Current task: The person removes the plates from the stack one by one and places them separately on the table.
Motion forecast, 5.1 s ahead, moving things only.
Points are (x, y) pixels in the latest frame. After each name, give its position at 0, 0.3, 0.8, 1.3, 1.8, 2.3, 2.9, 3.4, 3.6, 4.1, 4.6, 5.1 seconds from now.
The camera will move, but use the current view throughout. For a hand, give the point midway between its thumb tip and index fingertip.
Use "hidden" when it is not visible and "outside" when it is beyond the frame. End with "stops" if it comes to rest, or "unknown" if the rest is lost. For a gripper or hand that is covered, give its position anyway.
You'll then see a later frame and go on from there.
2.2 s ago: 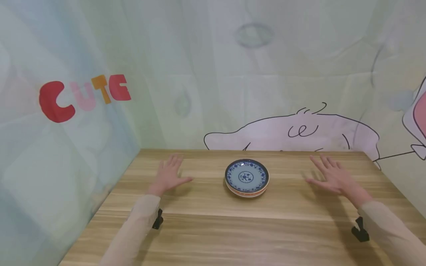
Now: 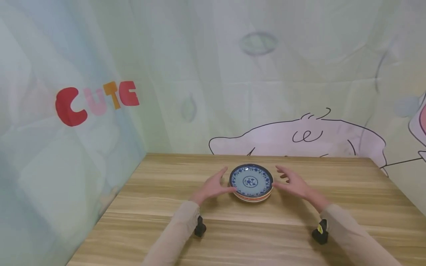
blue and white patterned plate: (251, 181) (251, 181) (251, 181) (251, 181) (252, 181) (252, 181) (254, 182) (259, 179) (259, 178) (265, 172) (276, 167) (283, 167)
right hand: (265, 173) (262, 175) (258, 177) (259, 177) (260, 176) (260, 175) (262, 174) (266, 171) (267, 170) (275, 167) (285, 164) (293, 163)

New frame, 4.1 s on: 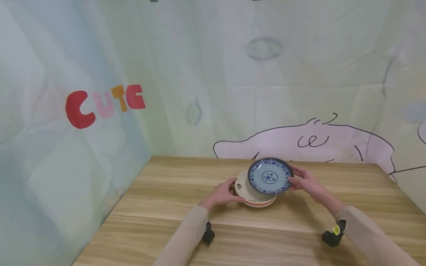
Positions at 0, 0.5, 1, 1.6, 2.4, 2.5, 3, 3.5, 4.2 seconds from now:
blue and white patterned plate: (270, 177) (281, 171) (289, 171) (298, 172) (303, 180) (303, 180) (302, 183) stops
right hand: (280, 171) (290, 168) (298, 168) (307, 170) (312, 181) (312, 182) (312, 184) (311, 185) (311, 187)

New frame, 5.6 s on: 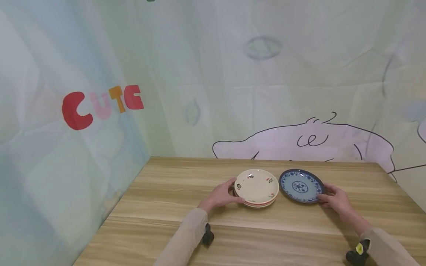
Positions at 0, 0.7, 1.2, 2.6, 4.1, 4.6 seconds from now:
right hand: (311, 189) (314, 186) (305, 178) (267, 178) (266, 183) (267, 181)

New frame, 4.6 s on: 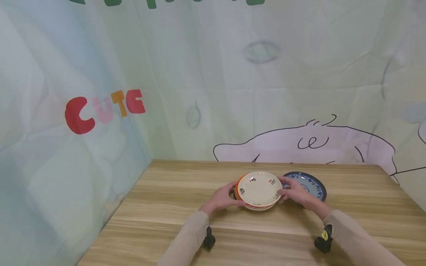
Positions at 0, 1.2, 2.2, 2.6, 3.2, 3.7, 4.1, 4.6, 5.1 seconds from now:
cream plate with small motifs: (260, 189) (263, 187) (274, 182) (283, 181) (292, 181) (299, 181) (305, 182) (311, 182) (320, 180)
right hand: (268, 184) (270, 179) (284, 175) (292, 175) (302, 176) (308, 178) (314, 179) (321, 180) (330, 181)

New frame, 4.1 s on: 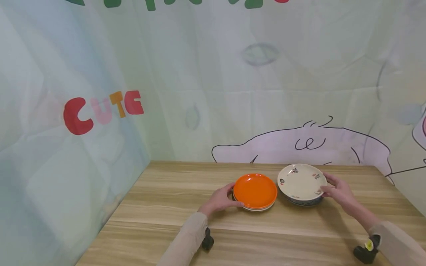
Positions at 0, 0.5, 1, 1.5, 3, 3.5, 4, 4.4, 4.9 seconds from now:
cream plate with small motifs: (302, 183) (308, 182) (317, 181) (330, 182) (353, 191) (353, 194) (352, 193) stops
right hand: (312, 180) (318, 180) (327, 181) (340, 185) (367, 197) (366, 200) (366, 200) (365, 202) (359, 203)

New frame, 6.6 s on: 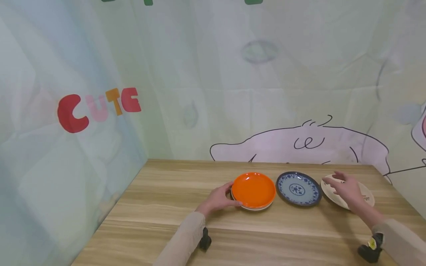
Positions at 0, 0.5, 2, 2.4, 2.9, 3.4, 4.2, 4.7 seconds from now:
right hand: (319, 174) (299, 172) (262, 188) (262, 188) (263, 188) (266, 186) (269, 188) (271, 188)

